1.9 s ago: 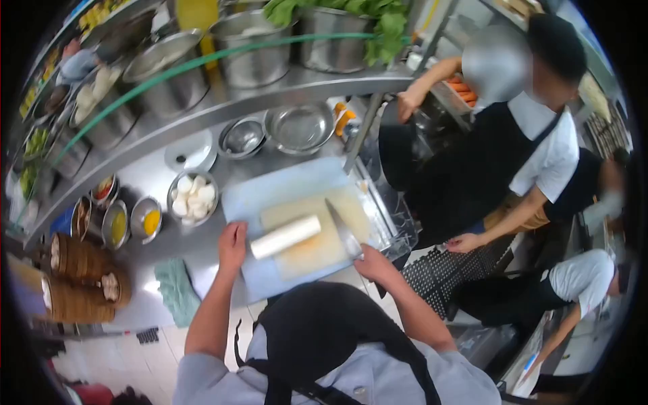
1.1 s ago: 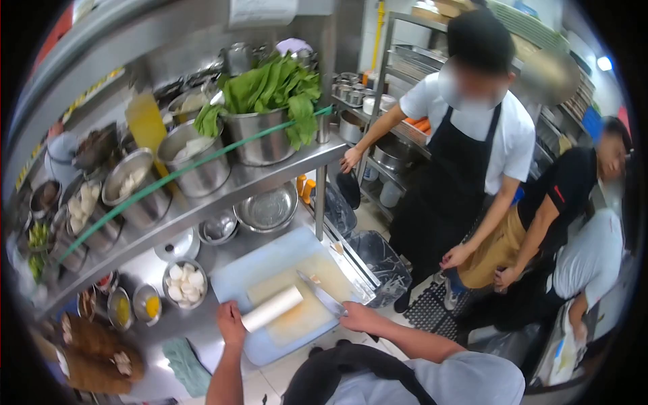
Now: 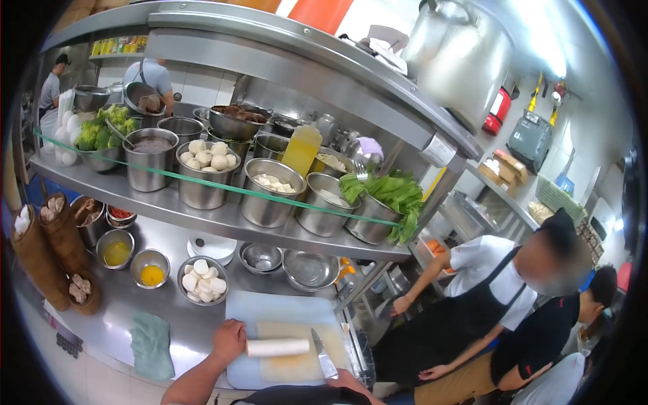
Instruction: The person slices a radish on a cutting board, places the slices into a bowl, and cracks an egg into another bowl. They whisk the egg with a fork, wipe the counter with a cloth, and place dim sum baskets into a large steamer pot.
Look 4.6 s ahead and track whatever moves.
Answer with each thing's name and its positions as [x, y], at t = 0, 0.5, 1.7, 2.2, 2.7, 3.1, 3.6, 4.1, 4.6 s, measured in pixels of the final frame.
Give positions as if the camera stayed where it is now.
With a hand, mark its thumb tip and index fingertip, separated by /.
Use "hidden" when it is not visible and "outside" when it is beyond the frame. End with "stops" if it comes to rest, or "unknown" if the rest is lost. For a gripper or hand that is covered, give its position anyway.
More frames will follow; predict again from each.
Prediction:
black-handled chef's knife: [326, 363] [324, 363] [363, 372] [361, 354] stops
long orange-handled knife: [345, 269] [345, 269] [345, 269] [345, 269] [345, 269] [343, 273] [337, 279] [368, 262] [427, 293]
small radish scrap: hidden hidden [355, 327] [363, 324] [368, 329] hidden hidden hidden hidden
left hand: [242, 330]/[243, 328] [244, 328]/[245, 326] [324, 351]/[329, 340] [332, 332]/[332, 329] [375, 327]/[373, 318] [321, 348]/[319, 346] [320, 344]/[317, 342] [360, 334]/[356, 329] [409, 298]/[408, 291]
right hand: [326, 378]/[327, 372] [328, 379]/[330, 373] [379, 380]/[377, 378] [364, 333]/[360, 331] [365, 332]/[363, 329] [355, 273]/[356, 272] [341, 265]/[345, 260] [390, 244]/[392, 243] [469, 275]/[465, 269]

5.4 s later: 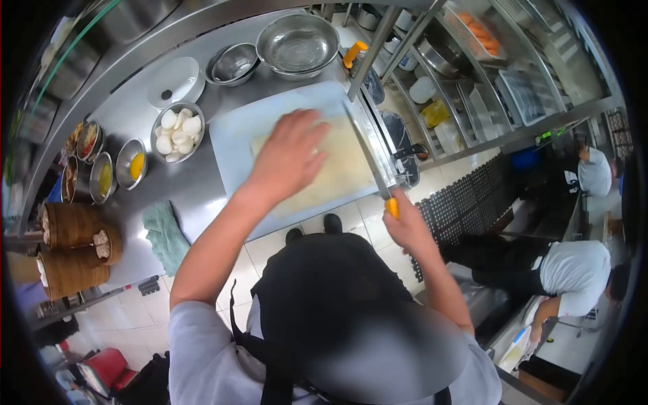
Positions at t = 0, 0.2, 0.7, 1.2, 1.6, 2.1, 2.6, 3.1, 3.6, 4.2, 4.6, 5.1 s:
peeled white radish: [312, 154] [295, 167] [307, 162] [308, 164] [309, 163] [307, 163] [306, 164] [304, 163] [300, 164] [300, 164] [297, 162] [295, 163]
long orange-handled knife: [376, 170] [359, 162] [334, 169] [335, 181] [333, 178] [333, 184] [334, 180] [329, 179] [328, 173] [323, 178] [325, 172] [330, 182]
left hand: [324, 155]/[329, 133] [294, 178]/[291, 152] [308, 173]/[314, 153] [306, 173]/[312, 153] [304, 173]/[312, 153] [305, 173]/[310, 153] [306, 173]/[306, 153] [305, 170]/[306, 151] [301, 173]/[303, 152] [301, 172]/[302, 151] [300, 170]/[298, 151] [298, 170]/[296, 151]
right hand: [389, 211]/[391, 196] [376, 205]/[381, 193] [368, 214]/[370, 204] [373, 224]/[373, 215] [367, 222]/[366, 212] [360, 222]/[361, 212] [370, 227]/[371, 217] [362, 221]/[360, 211] [360, 214]/[360, 207] [354, 216]/[352, 207] [356, 213]/[356, 205] [370, 224]/[368, 214]

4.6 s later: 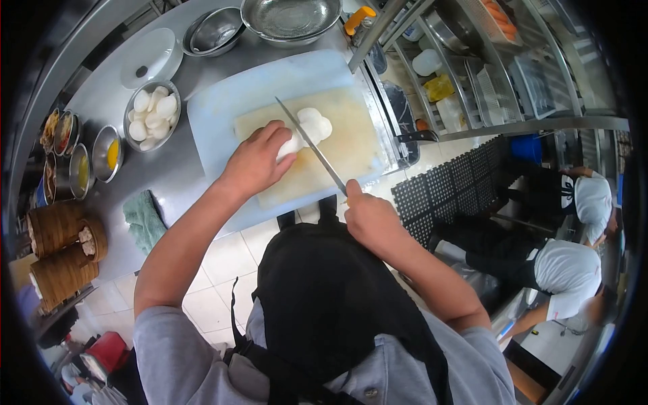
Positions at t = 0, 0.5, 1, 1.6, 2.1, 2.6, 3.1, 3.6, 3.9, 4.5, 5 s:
peeled white radish: [288, 147] [285, 148] [283, 149] [278, 151] [276, 156] stops
long orange-handled knife: [320, 156] [324, 168] [310, 153] [309, 163] [310, 154] [302, 166] [306, 149] [303, 162] [301, 160] [315, 173] [307, 156]
left hand: [291, 157]/[288, 135] [288, 156]/[286, 134] [285, 158]/[285, 135] [282, 160]/[280, 137] [276, 167]/[277, 141] [278, 165]/[276, 141] [274, 167]/[275, 139] [275, 164]/[275, 135] [274, 166]/[274, 138] stops
right hand: [355, 209]/[355, 198] [371, 225]/[369, 213] [339, 201]/[342, 187] [347, 218]/[348, 202] [348, 204]/[347, 191] [340, 212]/[336, 199] [341, 199]/[341, 187] [337, 210]/[337, 195] [333, 195]/[333, 184] [362, 226]/[360, 212] [342, 203]/[343, 191]

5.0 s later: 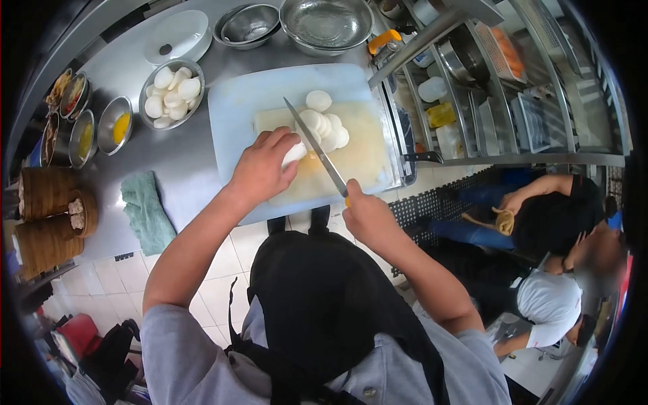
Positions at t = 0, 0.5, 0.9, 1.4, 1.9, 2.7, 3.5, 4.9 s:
peeled white radish: [292, 155] [290, 154] [291, 156] [289, 157] [289, 158] [285, 159] [283, 159] [276, 162]
long orange-handled knife: [324, 160] [326, 175] [312, 165] [331, 181] [314, 159] [306, 162] [312, 172] [299, 165]
left hand: [293, 165]/[296, 141] [294, 160]/[294, 138] [291, 166]/[294, 141] [291, 165]/[292, 141] [287, 169]/[291, 145] [288, 166]/[289, 144] [287, 164]/[285, 143] [282, 176]/[273, 151]
right hand: [352, 209]/[354, 198] [363, 225]/[362, 212] [340, 201]/[339, 191] [371, 234]/[371, 219] [341, 205]/[342, 194] [329, 201]/[332, 188] [344, 221]/[346, 207] [325, 202]/[327, 188]

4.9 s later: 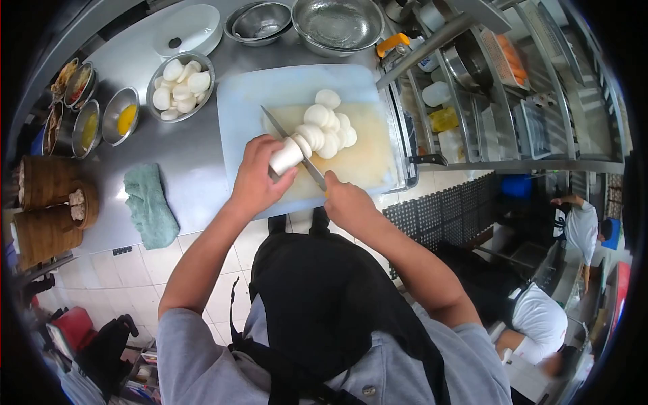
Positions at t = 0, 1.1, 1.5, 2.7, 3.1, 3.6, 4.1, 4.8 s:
peeled white radish: [285, 158] [269, 179] [269, 179] [269, 179] [269, 179] [269, 179] [270, 178] [292, 173]
long orange-handled knife: [307, 163] [310, 172] [312, 172] [307, 168] [308, 166] [327, 164] [352, 160] [311, 176]
handful of radish slices: [308, 139] [310, 147] [318, 144] [193, 91] [185, 75] [194, 74] [177, 83] [177, 83]
left hand: [291, 172]/[283, 147] [287, 147]/[290, 126] [303, 138]/[318, 120] [179, 69]/[196, 68] [189, 72]/[174, 64] [219, 79]/[202, 51] [278, 188]/[259, 157] [291, 181]/[291, 163]
right hand: [331, 200]/[334, 187] [342, 211]/[342, 197] [340, 211]/[341, 197] [342, 206]/[342, 195] [342, 207]/[342, 196] [352, 212]/[356, 198] [369, 215]/[376, 199] [351, 227]/[349, 212]

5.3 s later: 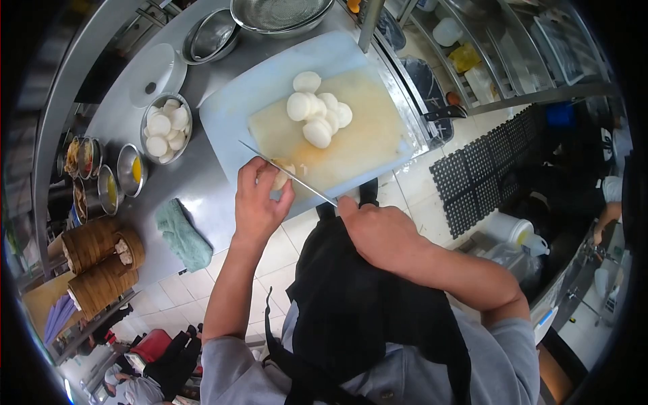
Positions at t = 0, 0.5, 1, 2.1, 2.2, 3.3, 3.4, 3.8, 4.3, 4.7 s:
peeled white radish: [283, 176] [281, 177] [273, 180] [295, 190] [295, 190] [279, 177] [279, 182] [280, 177] stops
long orange-handled knife: [300, 181] [298, 182] [308, 176] [392, 143] [390, 141] [313, 161] [306, 164] [305, 178] [301, 170] [310, 175]
browned radish end trimming: hidden hidden [292, 149] [373, 86] [417, 67] hidden hidden hidden hidden hidden
left hand: [284, 183]/[278, 167] [285, 184]/[277, 167] [280, 189]/[269, 176] [367, 93]/[363, 90] [397, 70]/[390, 63] [292, 179]/[268, 157] [288, 183]/[274, 162] [288, 180]/[276, 163] [287, 179]/[276, 163] [295, 152]/[280, 128]
right hand: [363, 227]/[360, 218] [358, 227]/[355, 218] [359, 213]/[354, 201] [410, 196]/[415, 177] [410, 194]/[415, 175] [371, 200]/[364, 183] [366, 203]/[359, 187] [371, 218]/[363, 205] [348, 203]/[343, 189] [352, 200]/[345, 184]

